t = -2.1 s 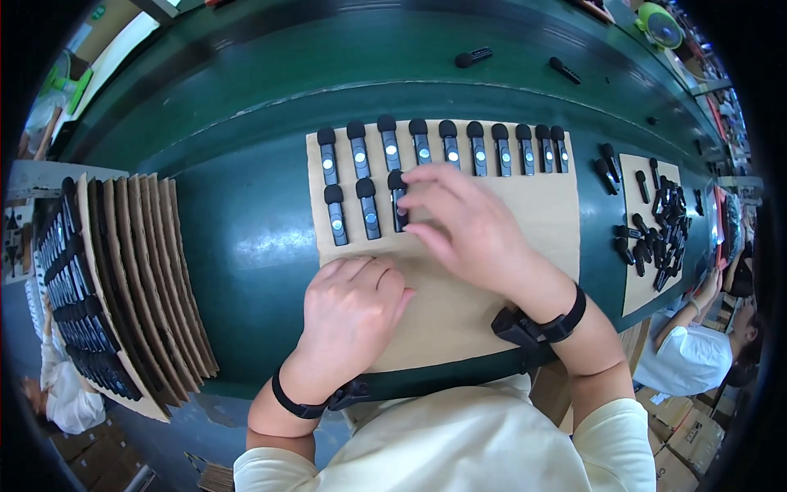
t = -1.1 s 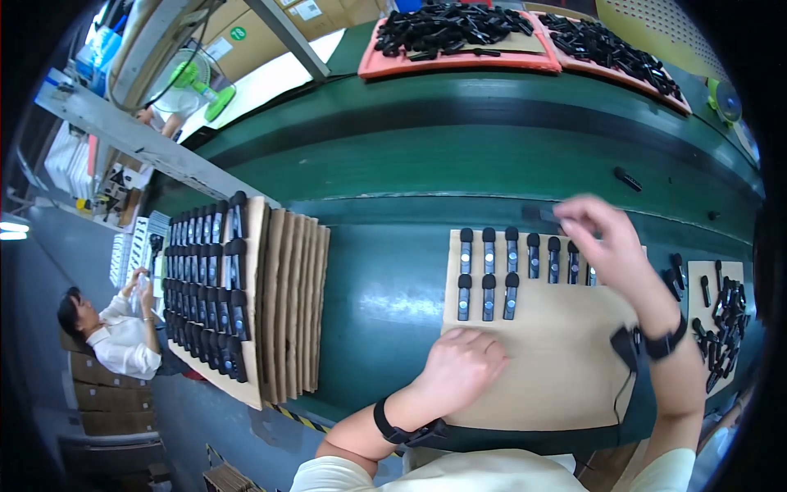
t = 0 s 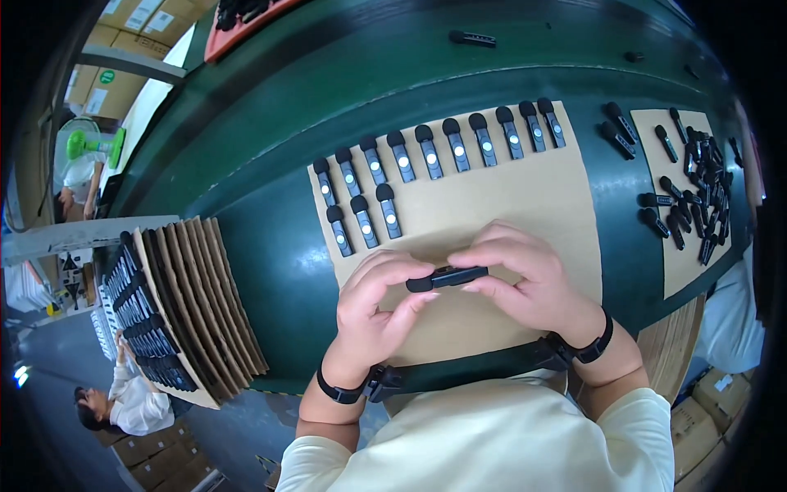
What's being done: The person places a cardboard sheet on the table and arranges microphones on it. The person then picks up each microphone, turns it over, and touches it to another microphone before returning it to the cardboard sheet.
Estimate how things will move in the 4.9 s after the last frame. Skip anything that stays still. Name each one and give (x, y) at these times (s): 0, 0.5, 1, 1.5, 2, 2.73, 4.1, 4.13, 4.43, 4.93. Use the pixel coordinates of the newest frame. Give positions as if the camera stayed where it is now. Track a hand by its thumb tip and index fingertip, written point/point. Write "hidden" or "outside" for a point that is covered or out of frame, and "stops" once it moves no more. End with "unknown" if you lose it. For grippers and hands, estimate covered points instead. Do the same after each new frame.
black clip-on microphone: (446, 278) (437, 292) (437, 294) (443, 294) (432, 235) (420, 208) stops
black clip-on microphone: (472, 39) (472, 39) (472, 39) (472, 39) (472, 39) (472, 39) (303, 94) (302, 92) (271, 114) (414, 268)
black clip-on microphone: (633, 57) (633, 57) (633, 57) (633, 57) (633, 57) (633, 57) (535, 178) (539, 195) (524, 205) (519, 236)
left hand: (434, 293)/(425, 267) (440, 300)/(430, 276) (443, 305)/(432, 279) (447, 302)/(442, 278) (438, 293)/(421, 285) (439, 295)/(424, 290) (299, 98)/(298, 85) (297, 99)/(295, 89) (267, 133)/(269, 119) (421, 280)/(403, 252)
right hand: (466, 288)/(457, 259) (458, 298)/(453, 273) (461, 298)/(453, 275) (458, 300)/(457, 282) (453, 248)/(440, 231) (444, 245)/(428, 227) (541, 169)/(538, 147) (540, 194)/(538, 169) (530, 218)/(532, 195) (514, 249)/(517, 221)

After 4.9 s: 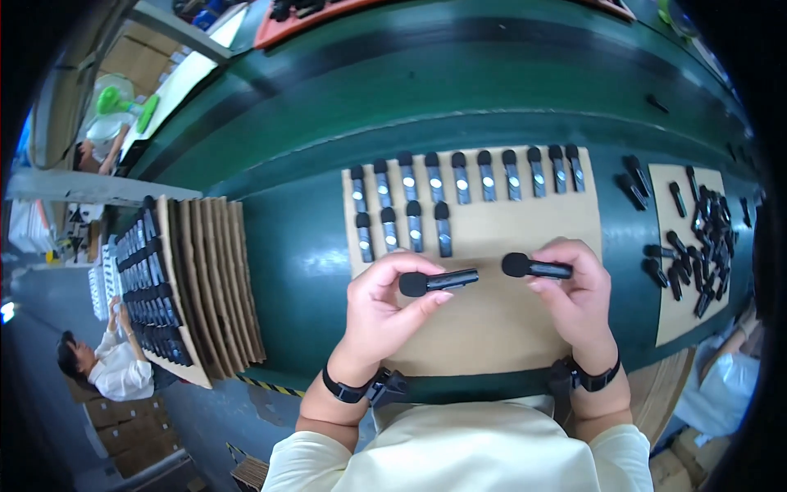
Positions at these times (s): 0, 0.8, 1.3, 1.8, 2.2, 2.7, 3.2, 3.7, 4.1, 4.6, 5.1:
black clip-on microphone: (438, 282) (447, 291) (449, 294) (450, 296) (450, 292) (472, 300) (482, 294) (480, 237) (473, 234) stops
black clip-on microphone: (537, 267) (519, 284) (523, 286) (521, 286) (519, 287) (503, 293) (502, 293) (504, 231) (497, 231) stops
black clip-on microphone: (658, 103) (658, 103) (658, 103) (658, 103) (658, 103) (658, 103) (658, 103) (658, 103) (658, 103) (658, 103) (550, 84)
left hand: (442, 294)/(430, 265) (452, 306)/(445, 277) (452, 306)/(445, 283) (450, 309)/(446, 286) (454, 306)/(450, 283) (461, 312)/(465, 291) (471, 308)/(477, 289) (471, 269)/(478, 256) (470, 270)/(478, 261) (480, 275)/(487, 266) (498, 297)/(495, 290)
right hand: (530, 279)/(537, 254) (511, 304)/(516, 275) (515, 300)/(518, 274) unknown

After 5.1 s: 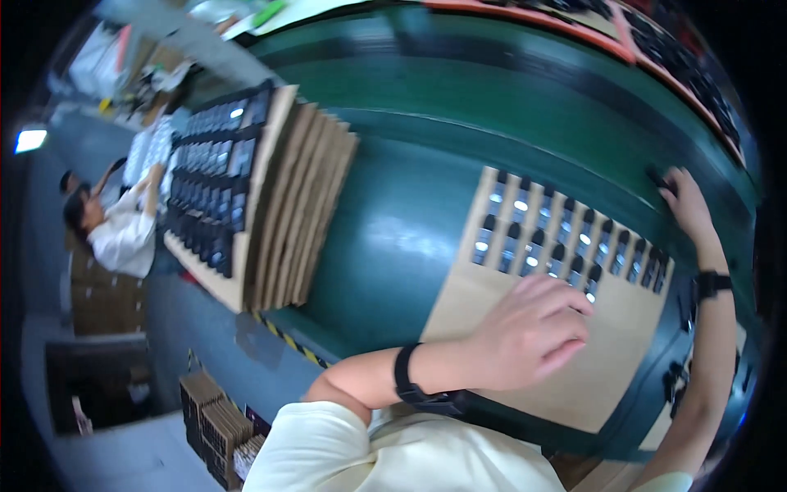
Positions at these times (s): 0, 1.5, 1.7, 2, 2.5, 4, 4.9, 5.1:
black clip-on microphone: (662, 182) (604, 343) (598, 346) (592, 348) (584, 353) (611, 298) hidden hidden
black clip-on microphone: (742, 285) (742, 285) (742, 285) (742, 285) (742, 285) (742, 285) (680, 184) (680, 181)
left hand: (571, 345)/(577, 339) (546, 354)/(561, 330) (547, 352)/(564, 331) (543, 355)/(561, 335) (547, 362)/(564, 342) (538, 363)/(545, 347) (557, 354)/(554, 339) (557, 348)/(551, 335)
right hand: (668, 193)/(670, 179) (571, 362)/(587, 338) (568, 361)/(583, 340) (565, 364)/(580, 344) (564, 364)/(575, 348) (604, 324)/(610, 311) (689, 189)/(686, 178) (686, 202)/(683, 184)

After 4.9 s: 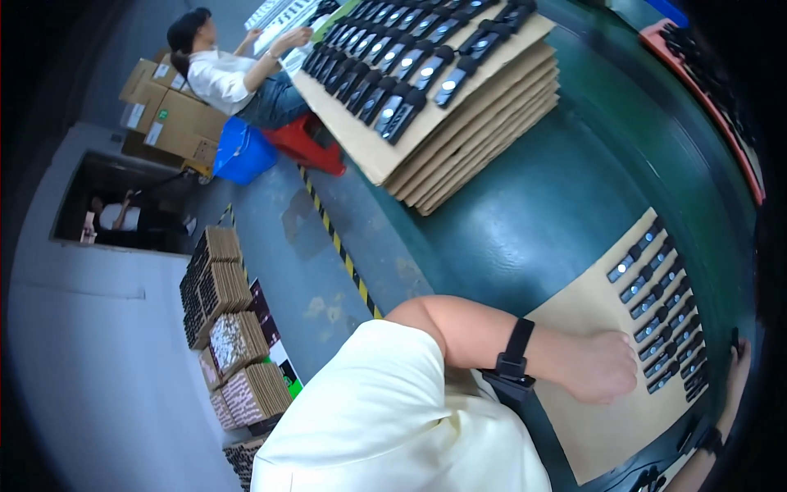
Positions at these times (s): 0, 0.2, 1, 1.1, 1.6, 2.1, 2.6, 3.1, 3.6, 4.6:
black clip-on microphone: (735, 341) (744, 336) (653, 408) (650, 406) (654, 406) (665, 414) (658, 414) (652, 413) (648, 410) (660, 397)
left hand: (602, 400)/(607, 386) (604, 396)/(608, 382) (625, 414)/(648, 393) (629, 410)/(649, 392) (616, 408)/(638, 396) (612, 405)/(636, 393) (611, 403)/(634, 398) (612, 404)/(636, 397) (612, 402)/(632, 392) (594, 398)/(611, 388)
right hand: (737, 350)/(741, 340) (737, 356)/(742, 341) (643, 416)/(654, 404) (641, 415)/(655, 401) (621, 415)/(637, 408) (615, 413)/(642, 404) (613, 414)/(641, 405) (614, 413)/(640, 405) (618, 417)/(639, 410) (634, 419)/(643, 412)

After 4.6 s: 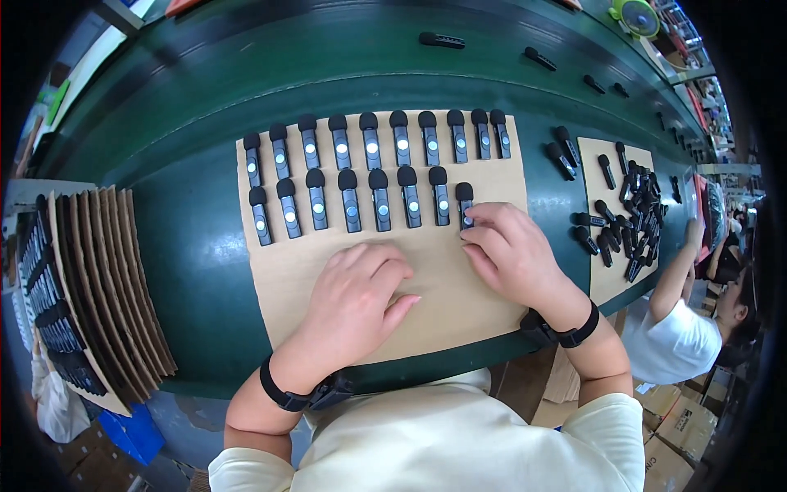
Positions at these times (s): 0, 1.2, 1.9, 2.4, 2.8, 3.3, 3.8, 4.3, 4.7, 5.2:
black clip-on microphone: (441, 41) (398, 43) (401, 271) (385, 262) (376, 256) (388, 270) (390, 275) (392, 281) (389, 280) (396, 277)
black clip-on microphone: (540, 58) (540, 58) (540, 58) (460, 60) (483, 235) (470, 253) (473, 259) (473, 264) (469, 265) (465, 264)
left hand: (408, 300)/(405, 278) (410, 295)/(406, 276) (397, 284)/(395, 256) (398, 280)/(388, 251) (384, 275)/(376, 244) (390, 283)/(387, 256) (391, 288)/(386, 258) (394, 295)/(389, 267) (395, 293)/(391, 263) (390, 289)/(396, 265)
right hand: (478, 244)/(474, 235) (419, 49)/(421, 35) (457, 77)/(453, 61) (470, 68)/(459, 54) (481, 252)/(477, 214) (462, 270)/(465, 239) (463, 273)/(468, 245) (464, 279)/(470, 253) (464, 280)/(463, 251) (473, 285)/(476, 250)

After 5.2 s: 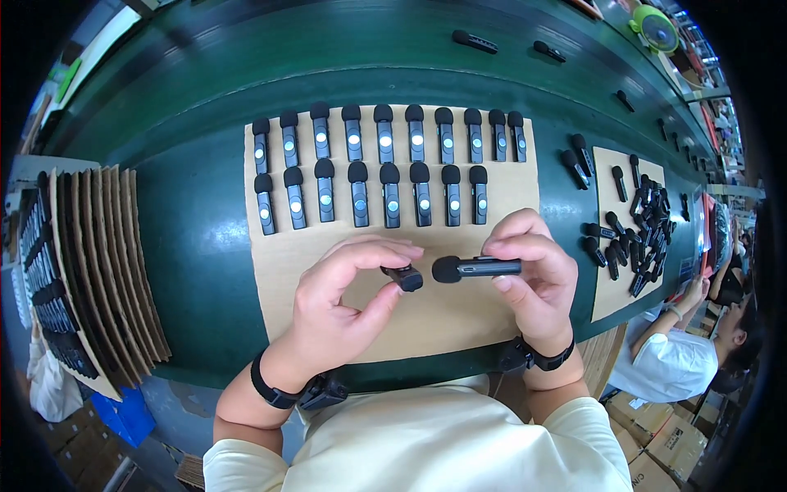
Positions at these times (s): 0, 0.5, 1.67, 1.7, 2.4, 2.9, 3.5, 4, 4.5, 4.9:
black clip-on microphone: (402, 276) (422, 289) (424, 279) (424, 280) (536, 209) (520, 206) (522, 198) stops
black clip-on microphone: (476, 267) (444, 289) (501, 196) stops
black clip-on microphone: (475, 42) (475, 42) (475, 42) (475, 42) (475, 42) (475, 42) (475, 42) (475, 42) (256, 49) (258, 142)
black clip-on microphone: (550, 50) (550, 50) (550, 50) (550, 50) (550, 50) (550, 50) (550, 50) (406, 18) (373, 37) (389, 266)
left hand: (395, 287)/(403, 263) (411, 298)/(420, 273) (419, 289)/(420, 266) (419, 290)/(420, 266) (427, 309)/(429, 274) (425, 310)/(428, 280) (413, 304)/(413, 276) (234, 68)/(232, 61) (259, 57)/(260, 42) (239, 160)/(254, 131)
right hand: (481, 289)/(487, 253) (441, 294)/(443, 277) (508, 233)/(510, 219) (506, 237)/(509, 222) (536, 232)/(546, 214) (527, 237)/(531, 227) (534, 182)/(531, 152) (414, 27)/(411, 9) (386, 56)/(394, 39) (406, 276)/(407, 238)

